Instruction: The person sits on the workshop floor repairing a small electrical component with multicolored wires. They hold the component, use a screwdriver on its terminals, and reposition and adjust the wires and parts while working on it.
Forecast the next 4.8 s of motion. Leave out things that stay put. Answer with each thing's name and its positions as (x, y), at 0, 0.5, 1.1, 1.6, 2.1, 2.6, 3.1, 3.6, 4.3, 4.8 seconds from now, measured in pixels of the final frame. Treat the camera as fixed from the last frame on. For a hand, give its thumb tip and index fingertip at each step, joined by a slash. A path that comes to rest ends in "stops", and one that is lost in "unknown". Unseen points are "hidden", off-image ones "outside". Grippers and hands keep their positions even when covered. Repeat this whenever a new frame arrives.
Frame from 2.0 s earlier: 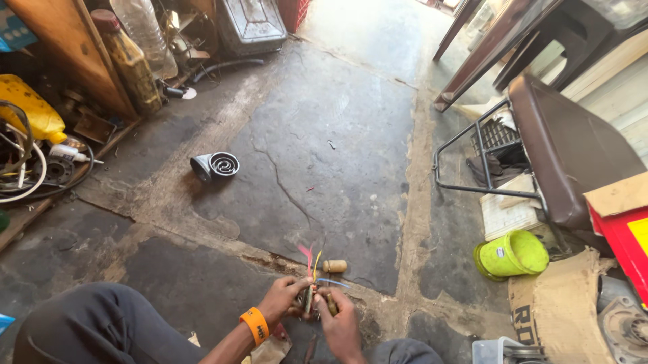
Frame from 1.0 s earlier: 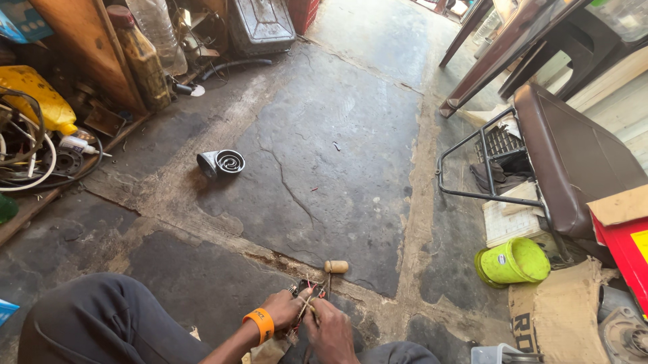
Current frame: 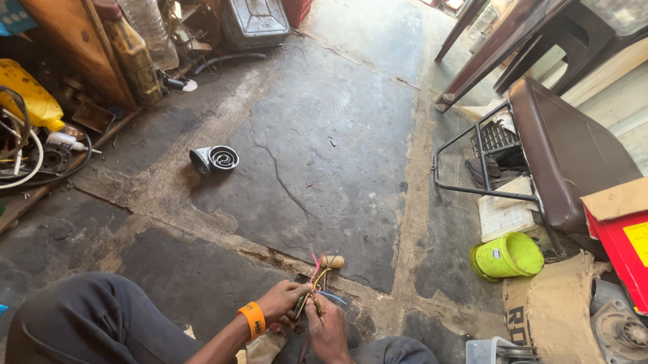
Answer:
small circuit board with multicolored wires: (304, 299) (313, 288) (314, 288) (304, 300) (302, 306) (299, 316) (301, 317) (304, 309) (307, 305) (318, 297)
yellow-handled screwdriver: (317, 305) (324, 302) (319, 307) (322, 308) (316, 308) (315, 307) (318, 306) (320, 305) (319, 310) (333, 306)
left hand: (310, 284)/(311, 300) (312, 289)/(321, 273) (311, 295)/(320, 271) (312, 281)/(302, 304) (313, 289)/(294, 312) (311, 284)/(305, 325) (313, 285)/(303, 326) (315, 285)/(298, 320) (316, 295)/(304, 310) (325, 300)/(323, 280)
right hand: (309, 300)/(308, 304) (314, 297)/(307, 302) (320, 299)/(312, 304) (314, 305)/(317, 303) (310, 310)/(315, 303) (310, 309)/(312, 303) (311, 307)/(315, 311) (313, 304)/(316, 301) (312, 309)/(316, 309) (326, 302)/(321, 312)

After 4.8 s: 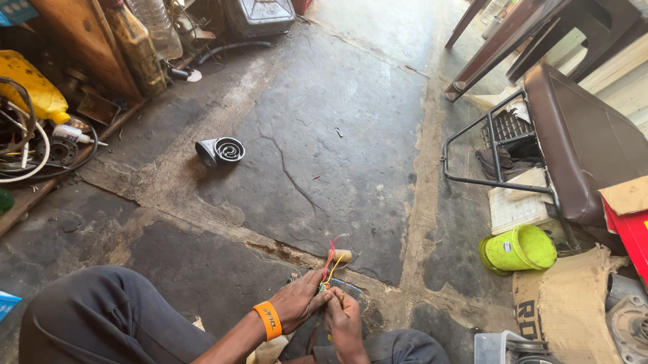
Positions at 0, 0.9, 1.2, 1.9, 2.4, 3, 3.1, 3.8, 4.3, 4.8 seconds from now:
small circuit board with multicolored wires: (322, 289) (315, 289) (305, 297) (302, 304) (320, 290) (317, 283) (316, 283) (317, 288) (314, 293) (315, 295)
yellow-handled screwdriver: (337, 298) (325, 296) (315, 301) (316, 306) (331, 300) (331, 314) (330, 314) (337, 293) (331, 296) (330, 297)
left hand: (330, 293)/(328, 272) (325, 282)/(317, 291) (312, 282)/(296, 309) (313, 285)/(301, 317) (325, 284)/(327, 295) (327, 290)/(333, 255) (326, 291)/(331, 254) (326, 289)/(329, 272) (324, 285)/(319, 301) (321, 288)/(310, 292)
right hand: (330, 294)/(326, 304) (320, 299)/(321, 294) (309, 309)/(311, 295) (307, 308)/(311, 308) (320, 294)/(320, 299) (331, 291)/(323, 298) (329, 291)/(321, 299) (326, 289)/(320, 293) (320, 294)/(315, 296) (320, 294)/(314, 295)

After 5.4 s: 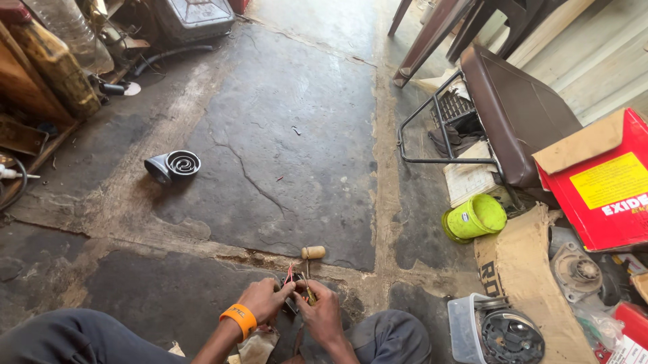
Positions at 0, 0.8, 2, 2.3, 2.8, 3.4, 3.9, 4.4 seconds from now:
small circuit board with multicolored wires: (290, 296) (292, 295) (298, 280) (295, 278) (289, 267) (305, 274) (298, 274) (294, 275)
yellow-handled screwdriver: (309, 293) (304, 298) (350, 276) (333, 283) (312, 286) (323, 268) (319, 273) (322, 282)
left hand: (292, 283)/(277, 301) (296, 285)/(285, 302) (297, 265)/(299, 279) (294, 260)/(298, 273) (287, 249)/(291, 254) (293, 273)/(294, 262) (290, 254)/(306, 270) (283, 250)/(299, 265)
right hand: (296, 294)/(296, 285) (300, 297)/(300, 294) (343, 278)/(341, 264) (329, 289)/(322, 267) (309, 293)/(312, 282) (323, 280)/(321, 265) (322, 282)/(320, 267) (320, 282)/(317, 270)

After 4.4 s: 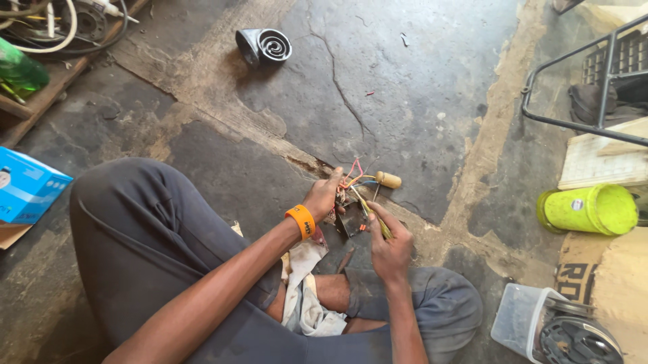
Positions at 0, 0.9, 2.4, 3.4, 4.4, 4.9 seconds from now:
small circuit board with multicolored wires: (341, 197) (347, 199) (341, 189) (359, 211) (345, 199) (348, 198)
yellow-handled screwdriver: (373, 215) (362, 218) (356, 211) (373, 218) (386, 208) (387, 211)
left hand: (338, 167)/(349, 189) (358, 176)/(359, 193) (341, 168)/(345, 182) (361, 208)/(355, 216) (342, 182)/(349, 188) (337, 170)/(353, 191)
right hand: (370, 215)/(370, 201) (367, 220)/(359, 214) (356, 214)/(355, 208) (366, 214)/(378, 197) (379, 210)/(375, 213) (387, 209)/(377, 210)

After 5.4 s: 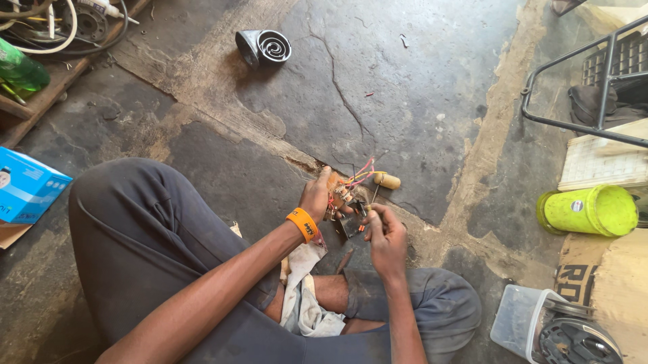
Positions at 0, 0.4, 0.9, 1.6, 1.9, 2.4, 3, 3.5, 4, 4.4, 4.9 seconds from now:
small circuit board with multicolored wires: (341, 196) (347, 199) (357, 200) (352, 197) (350, 197) (352, 198) (348, 197) (348, 198) (347, 199) (346, 201) (345, 204)
yellow-handled screwdriver: (370, 212) (363, 215) (367, 229) (361, 229) (362, 228) (363, 229) (357, 217) (355, 214) (358, 216) (360, 217) (364, 217)
left hand: (325, 167)/(344, 187) (343, 174)/(351, 193) (360, 187)/(362, 189) (355, 189)/(354, 185) (354, 187)/(353, 183) (353, 188)/(354, 184) (348, 182)/(351, 181) (348, 181)/(351, 185) (347, 178)/(348, 187) (347, 178)/(350, 187) (341, 176)/(352, 197)
right hand: (372, 213)/(365, 208) (362, 215)/(361, 210) (370, 215)/(358, 216) (366, 216)/(354, 221) (366, 214)/(354, 220) (362, 218)/(358, 214) (356, 214)/(355, 212) (356, 216)/(354, 216) (352, 218)/(357, 215) (352, 219)/(357, 215) (358, 217)/(362, 214)

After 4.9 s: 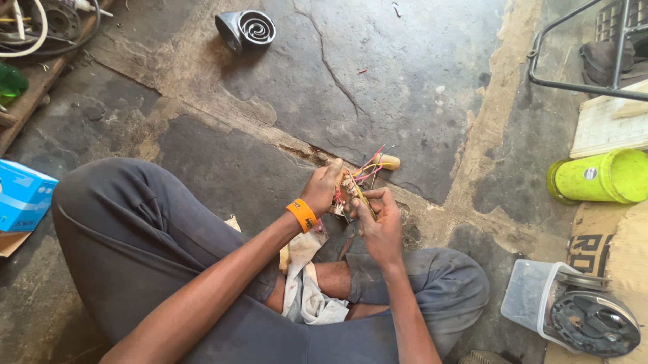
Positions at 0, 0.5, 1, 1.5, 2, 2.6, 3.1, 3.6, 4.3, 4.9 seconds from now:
small circuit board with multicolored wires: (344, 189) (352, 202) (350, 208) (355, 203) (357, 209) (357, 205) (358, 205) (355, 209) (359, 204) (358, 204)
yellow-handled screwdriver: (363, 201) (376, 204) (377, 206) (385, 201) (387, 196) (381, 199) (382, 203) (381, 206) (381, 206) (373, 203)
left hand: (339, 161)/(351, 182) (354, 172)/(348, 201) (351, 166)/(346, 209) (352, 161)/(356, 201) (357, 169)/(358, 211) (364, 180)/(350, 211) (364, 179)/(349, 211) (363, 180)/(352, 212) (366, 184)/(355, 209) (366, 184)/(351, 201)
right hand: (357, 201)/(361, 198) (361, 200)/(368, 190) (363, 209)/(362, 194) (369, 201)/(370, 193) (379, 195)/(375, 199) (373, 203)/(369, 196) (374, 203)/(371, 198) (365, 211)/(367, 203) (361, 214)/(367, 202) (356, 214)/(356, 199)

